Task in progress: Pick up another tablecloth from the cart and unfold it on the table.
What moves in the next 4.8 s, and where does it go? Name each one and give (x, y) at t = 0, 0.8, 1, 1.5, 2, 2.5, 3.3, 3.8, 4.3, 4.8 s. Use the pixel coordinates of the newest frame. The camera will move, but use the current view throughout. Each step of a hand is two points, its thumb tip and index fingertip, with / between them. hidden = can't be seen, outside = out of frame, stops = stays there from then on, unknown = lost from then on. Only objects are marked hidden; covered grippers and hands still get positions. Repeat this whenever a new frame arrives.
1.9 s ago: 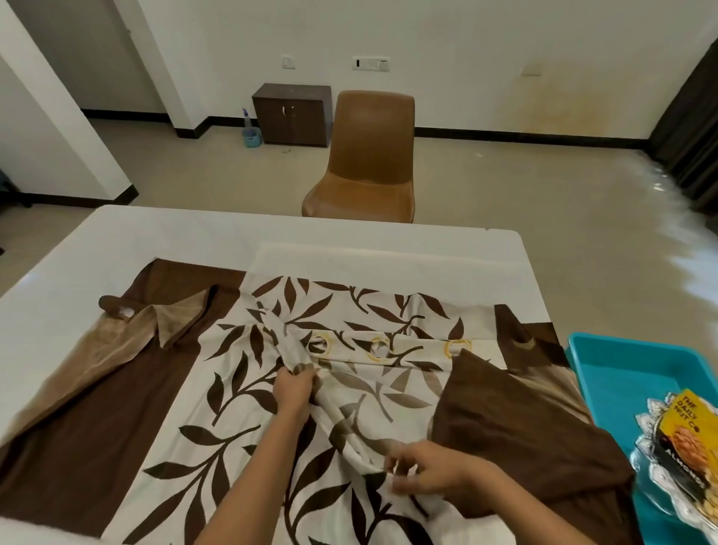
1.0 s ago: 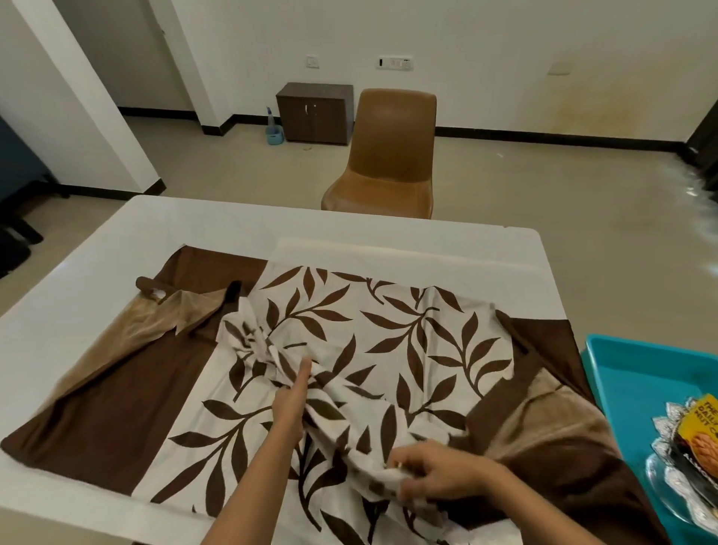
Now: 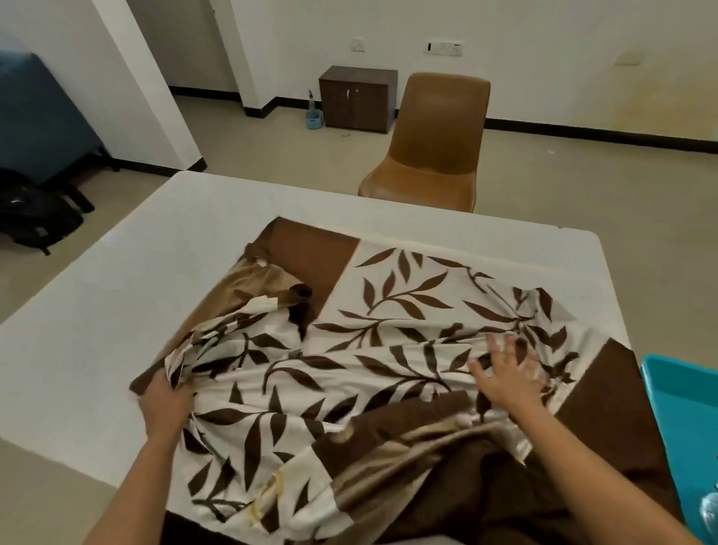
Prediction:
brown and cream leaf-print tablecloth: (387, 388) (355, 370) (363, 360) (393, 347) (388, 343) (379, 345) (368, 387) (389, 405) (399, 428) (394, 427)
left hand: (199, 374)/(192, 371) (275, 351)/(257, 330) (313, 334)/(283, 314) (305, 332)/(269, 310) (350, 310)/(330, 289) (366, 321)/(341, 286) (268, 454)/(221, 439) (344, 491)/(289, 438) (350, 498)/(305, 449) (315, 476)/(291, 445)
right hand: (472, 361)/(493, 338) (393, 325)/(392, 296) (416, 313)/(432, 287) (432, 303)/(440, 280) (404, 300)/(414, 274) (389, 316)/(397, 288) (381, 489)/(401, 439) (495, 482)/(524, 434) (500, 517)/(544, 469) (448, 496)/(480, 456)

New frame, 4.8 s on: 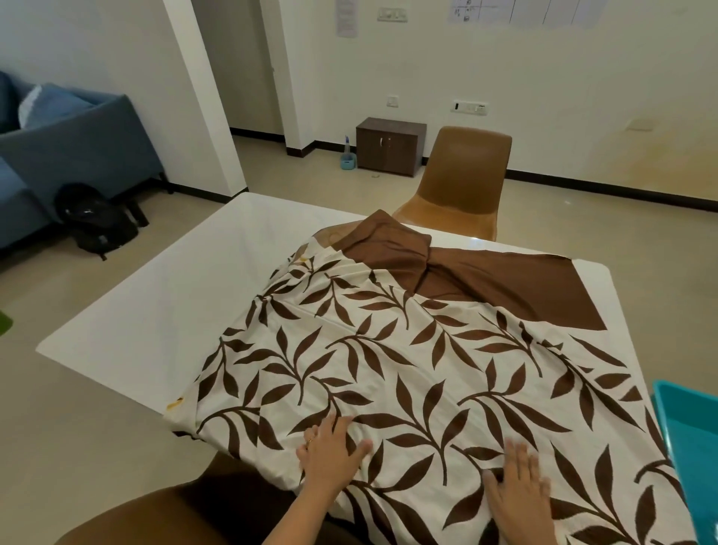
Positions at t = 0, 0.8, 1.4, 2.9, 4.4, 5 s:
brown and cream leaf-print tablecloth: (426, 399) (359, 387) (301, 362) (305, 348) (245, 323) (248, 324)
left hand: (360, 430)/(338, 407) (229, 374)/(236, 375) (77, 253)/(83, 257) (241, 300)/(230, 286) (262, 335)/(267, 306) (261, 331)/(272, 315)
right hand: (471, 460)/(499, 431) (241, 380)/(270, 375) (236, 376)/(278, 357) (443, 330)/(464, 323) (343, 355)/(336, 360) (353, 358)/(343, 359)

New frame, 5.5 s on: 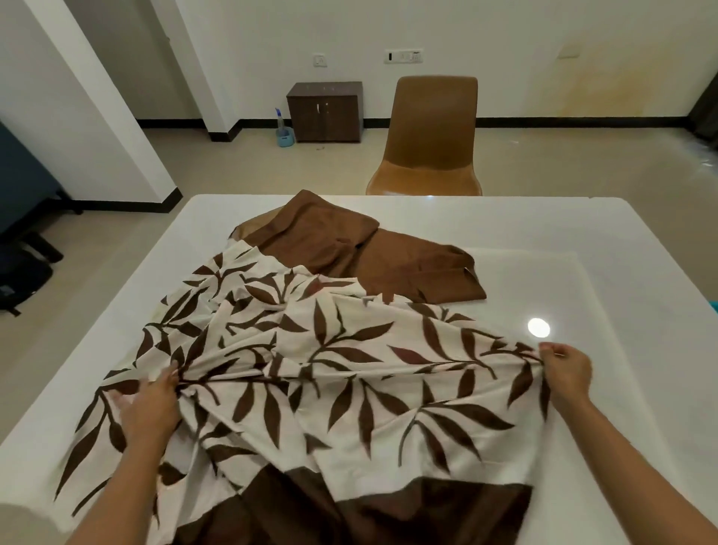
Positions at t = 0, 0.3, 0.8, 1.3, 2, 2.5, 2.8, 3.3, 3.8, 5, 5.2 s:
brown and cream leaf-print tablecloth: (314, 382) (332, 396) (327, 394) (355, 398) (310, 402) (359, 366) (384, 358) (421, 347) (448, 337) (432, 348) (423, 361)
left hand: (178, 387)/(172, 366) (158, 382)/(162, 375) (222, 390)/(177, 362) (194, 351)/(181, 341) (314, 343)/(299, 321) (291, 322)/(264, 304) unknown
right hand: (544, 347)/(542, 350) (580, 362)/(579, 372) (467, 341)/(473, 331) (582, 289)/(536, 298) (445, 339)/(453, 335) (574, 290)/(578, 290) unknown

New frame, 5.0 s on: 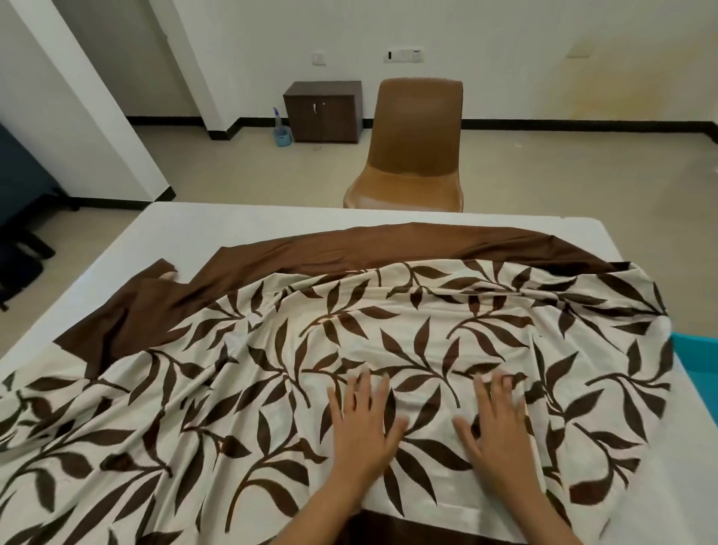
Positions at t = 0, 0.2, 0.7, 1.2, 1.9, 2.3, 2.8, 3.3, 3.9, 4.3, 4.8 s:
brown and cream leaf-print tablecloth: (348, 388) (337, 401) (322, 455) (316, 463) (339, 440) (336, 445) (357, 460) (360, 445) (374, 438) (386, 420) (386, 390)
left hand: (406, 414)/(389, 375) (405, 462)/(392, 409) outside/(440, 489) (467, 441)/(477, 432) (387, 474)/(346, 439) (403, 495)/(356, 453) (323, 491)/(269, 454) (280, 424)/(262, 402) (411, 402)/(374, 369) (488, 425)/(456, 376) (473, 404)/(447, 359)
right hand: (454, 417)/(477, 376) (462, 480)/(465, 431) (563, 536)/(594, 500) (503, 473)/(485, 464) (465, 472)/(465, 507) (455, 507)/(450, 518) outside (681, 491)/outside outside/(689, 540) (623, 425)/(648, 410) (509, 409)/(493, 379)

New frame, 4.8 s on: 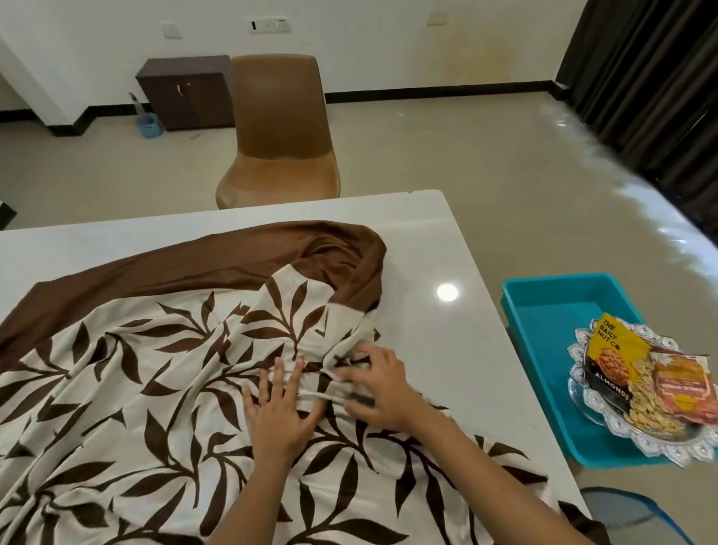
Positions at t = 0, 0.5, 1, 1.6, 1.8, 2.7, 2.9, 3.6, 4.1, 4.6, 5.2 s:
brown and cream leaf-print tablecloth: (224, 410) (215, 403) (259, 390) (267, 378) (262, 383) (271, 368) (278, 349) (307, 317) (316, 302) (316, 304) (309, 314)
left hand: (322, 396)/(297, 358) (321, 396)/(297, 358) (325, 393)/(301, 353) (331, 389)/(309, 350) (330, 389)/(307, 350) (359, 305)/(348, 284) (355, 295)/(343, 273) (368, 265)/(354, 242) (365, 234)/(351, 214) (355, 222)/(342, 212) (389, 261)/(372, 239)
right hand: (345, 396)/(333, 370) (352, 339)/(356, 326) (505, 235)/(510, 223) (398, 362)/(419, 328) (397, 363)/(418, 329) (401, 287)/(426, 267) (397, 271)/(420, 249) (416, 244)/(450, 231) (412, 211)/(441, 199) (408, 201)/(434, 188) (407, 239)/(427, 222)

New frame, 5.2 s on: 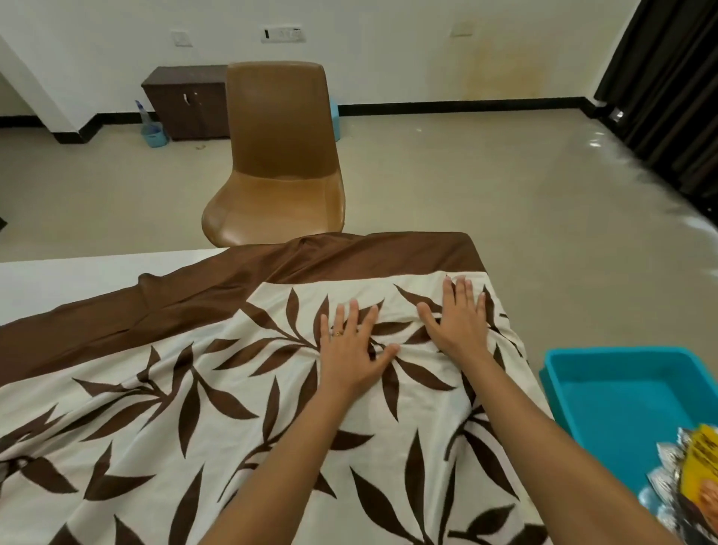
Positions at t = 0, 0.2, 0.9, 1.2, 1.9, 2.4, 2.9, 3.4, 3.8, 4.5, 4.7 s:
brown and cream leaf-print tablecloth: (280, 410) (275, 426) (253, 518) outside outside outside outside outside outside outside outside
left hand: (396, 341)/(374, 303) (397, 354)/(370, 315) outside/(422, 466) outside/(408, 544) outside outside outside outside outside outside outside
right hand: (423, 304)/(450, 279) (429, 327)/(452, 297) outside/(512, 486) outside outside outside outside outside outside outside outside

